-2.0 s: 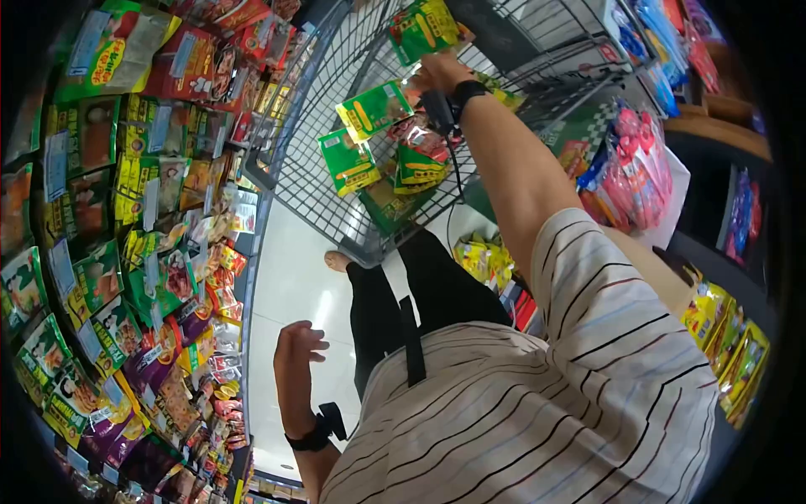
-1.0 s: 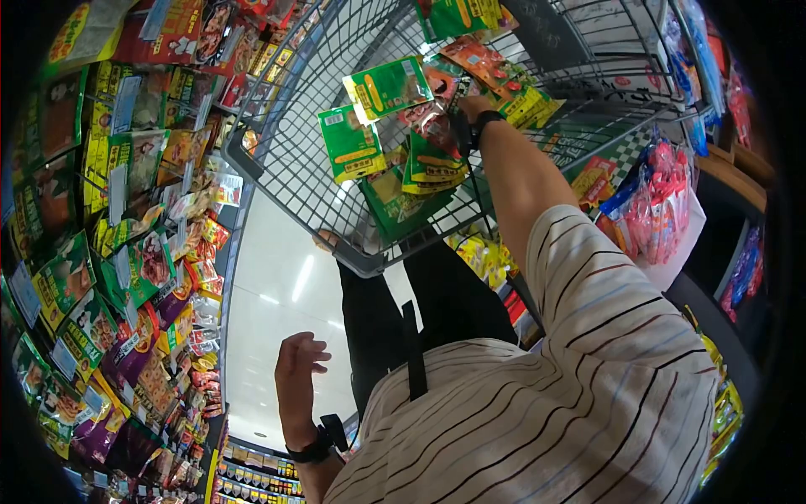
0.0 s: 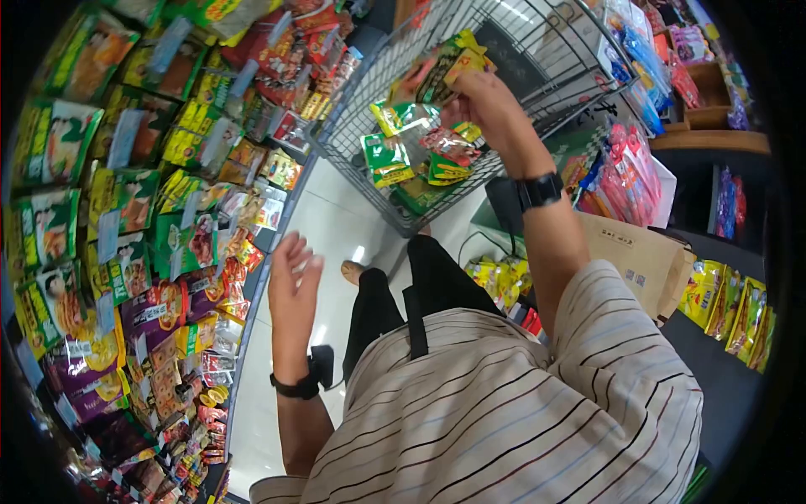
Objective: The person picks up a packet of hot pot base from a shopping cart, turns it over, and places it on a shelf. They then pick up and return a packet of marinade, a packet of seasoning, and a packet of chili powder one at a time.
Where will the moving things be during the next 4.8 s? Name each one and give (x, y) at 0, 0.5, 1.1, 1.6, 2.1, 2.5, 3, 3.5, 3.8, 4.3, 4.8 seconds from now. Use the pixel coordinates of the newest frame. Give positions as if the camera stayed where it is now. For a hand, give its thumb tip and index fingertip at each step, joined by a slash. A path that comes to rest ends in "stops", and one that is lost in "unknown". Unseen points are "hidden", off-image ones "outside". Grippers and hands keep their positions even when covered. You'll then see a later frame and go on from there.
gold hot pot base packet: (440, 72) (268, 274) (219, 343) (248, 360) (254, 376) (231, 365) (222, 378) (239, 391) (243, 396) (224, 413) (223, 409)
left hand: (316, 258)/(296, 237) (275, 310)/(231, 283) (235, 410)/(229, 359) (284, 433)/(263, 381) (313, 449)/(285, 417) (283, 439)/(260, 413) (257, 453)/(241, 417) (252, 460)/(250, 430) (255, 464)/(254, 436) (245, 465)/(247, 457) (286, 498)/(265, 498)
right hand: (452, 80)/(445, 92) (266, 311)/(255, 304) (239, 333)/(241, 317) (303, 417)/(288, 389) (316, 430)/(299, 396) (292, 420)/(258, 379) (286, 436)/(246, 398) (305, 449)/(264, 412) (309, 452)/(267, 412) (285, 437)/(253, 379) (253, 452)/(220, 429)

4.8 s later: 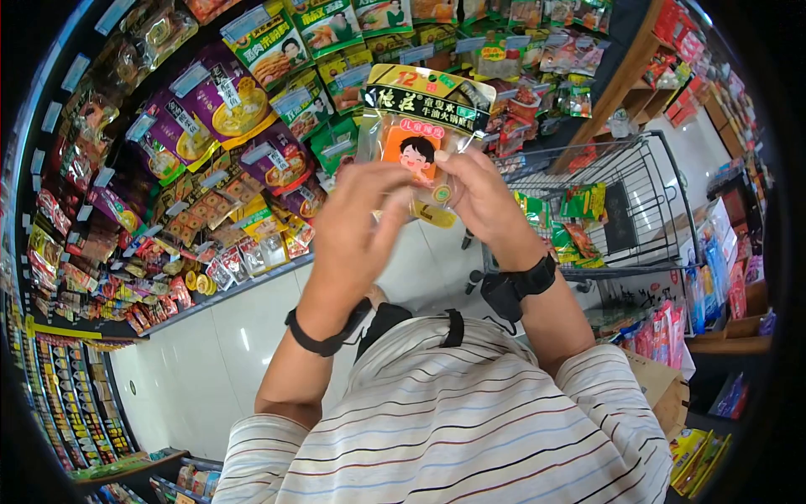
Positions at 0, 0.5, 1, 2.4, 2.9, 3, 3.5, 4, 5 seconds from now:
gold hot pot base packet: (421, 144) (392, 144) (344, 124) (157, 102) (124, 122) (126, 124) (121, 134) (115, 145) (80, 160)
left hand: (404, 195)/(402, 173) (336, 161)/(347, 159) (288, 143)/(295, 144) (125, 119)/(139, 109) (100, 145)/(113, 130) (100, 146)/(112, 131) (96, 160)/(107, 144) (94, 167)/(105, 152) (75, 176)/(83, 167)
right hand: (441, 150)/(421, 138) (416, 149)/(394, 141) (349, 128)/(338, 121) (159, 97)/(168, 93) (136, 89)/(143, 92) (129, 89)/(136, 91) (106, 101)/(113, 100) (103, 109)/(110, 108) (111, 102)/(119, 102)

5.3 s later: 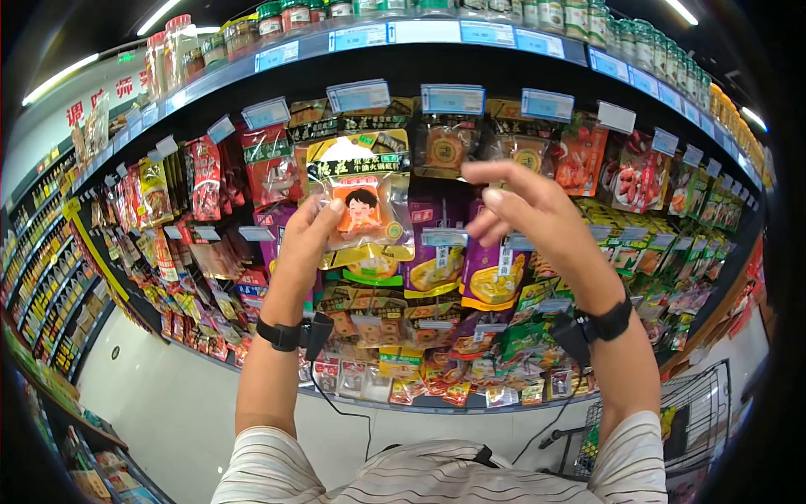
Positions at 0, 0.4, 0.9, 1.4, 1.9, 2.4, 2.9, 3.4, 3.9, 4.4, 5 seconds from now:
gold hot pot base packet: (359, 199) (325, 192) (335, 179) (361, 151) (360, 153) (371, 155) (396, 164) stops
left hand: (339, 203)/(350, 197) (306, 193)/(317, 194) (313, 177)/(326, 179) (344, 150)/(354, 152) (341, 149)/(351, 156) (352, 149)/(352, 153) (394, 297)/(400, 290) (584, 441)/(582, 438) (610, 442)/(606, 438) (621, 413)/(614, 413) (630, 431)/(621, 432)
right hand: (491, 192)/(470, 178) (372, 117)/(370, 111) (366, 78)/(365, 77) (358, 78)/(361, 75) (358, 87)/(362, 83) (369, 118)/(371, 113) (482, 359)/(471, 354) (620, 468)/(610, 464) (629, 462)/(621, 462) (681, 416)/(676, 419) (627, 456)/(624, 460)

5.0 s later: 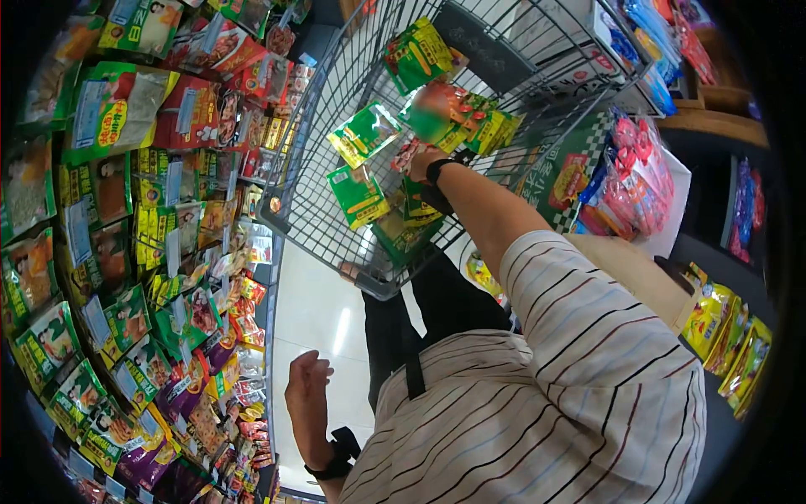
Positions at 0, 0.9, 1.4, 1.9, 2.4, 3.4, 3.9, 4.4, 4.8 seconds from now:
red marinade packet: (408, 156) (409, 158) (404, 139) (327, 222) (268, 414) (194, 463) (214, 476) outside outside
left hand: (320, 365)/(317, 356) (333, 340)/(328, 334) (327, 346)/(324, 337) (267, 380)/(266, 367) (229, 451)/(227, 431) (212, 487)/(198, 469) (229, 492)/(221, 478) outside outside
right hand: (420, 174)/(425, 177) (419, 188)/(423, 177) (415, 153)/(418, 154) (353, 235)/(349, 226) (243, 427)/(258, 425) (192, 502)/(184, 479) outside outside unknown

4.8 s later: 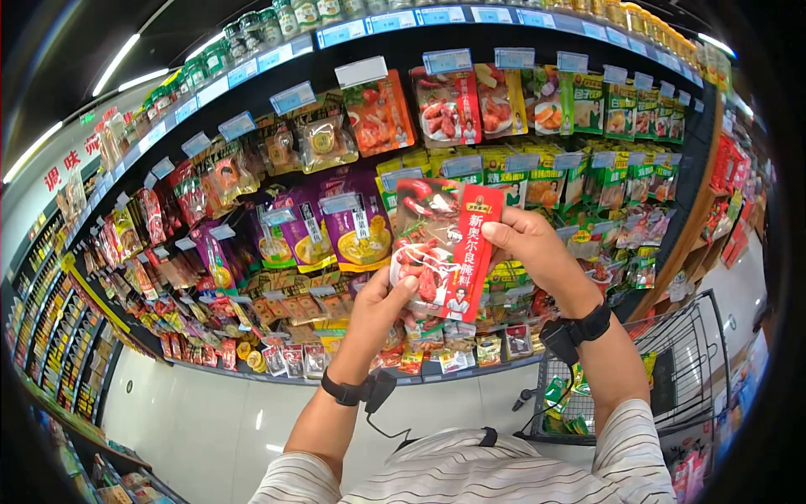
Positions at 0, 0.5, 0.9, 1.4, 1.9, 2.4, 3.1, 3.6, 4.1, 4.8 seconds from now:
red marinade packet: (443, 249) (457, 255) (470, 257) (467, 246) (451, 234) (453, 182) (430, 155) (457, 118) (461, 107) (445, 109)
left hand: (413, 277)/(419, 272) (436, 285)/(441, 279) (457, 284)/(459, 278) (452, 272)/(455, 267) (424, 239)/(433, 234) (415, 175)/(424, 178) (392, 150)/(402, 154) (426, 116)/(431, 126) (440, 101)/(446, 113) (417, 147)/(414, 142)
right hand: (488, 222)/(471, 225) (520, 216)/(502, 225) (536, 214)/(522, 227) (523, 200)/(512, 213) (485, 178)/(481, 190) (471, 125)/(467, 136) (473, 62)/(469, 58) (471, 42)/(469, 38) (470, 47)/(464, 44) (491, 105)/(484, 101)

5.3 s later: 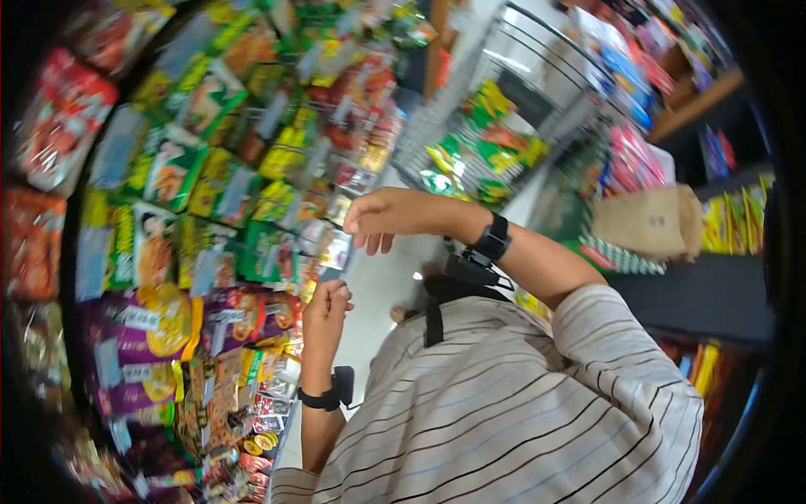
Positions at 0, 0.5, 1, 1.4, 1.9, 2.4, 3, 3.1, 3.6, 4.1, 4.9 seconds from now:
orange seasoning packet: (504, 136) (504, 136) (504, 136) (504, 136) (505, 137) (504, 137) (509, 130) (513, 123) (475, 103) (386, 191) (344, 230)
left hand: (345, 290)/(346, 286) (370, 265)/(367, 262) (459, 216)/(452, 222) (474, 217)/(469, 222) (473, 199)/(469, 209) (466, 202)/(463, 214) (473, 192)/(466, 200) (474, 185)/(467, 193) (459, 148)/(435, 119) (400, 202)/(398, 191) (342, 263)/(335, 242)
right hand: (356, 227)/(350, 234) (431, 163)/(427, 173) (492, 89)/(488, 95) (504, 148)/(507, 145) (514, 143)/(511, 146) (511, 141)/(507, 145) (489, 137)/(489, 132) (483, 128)/(485, 124) (488, 92)/(472, 102) (429, 118)/(408, 113) (379, 197)/(372, 211)

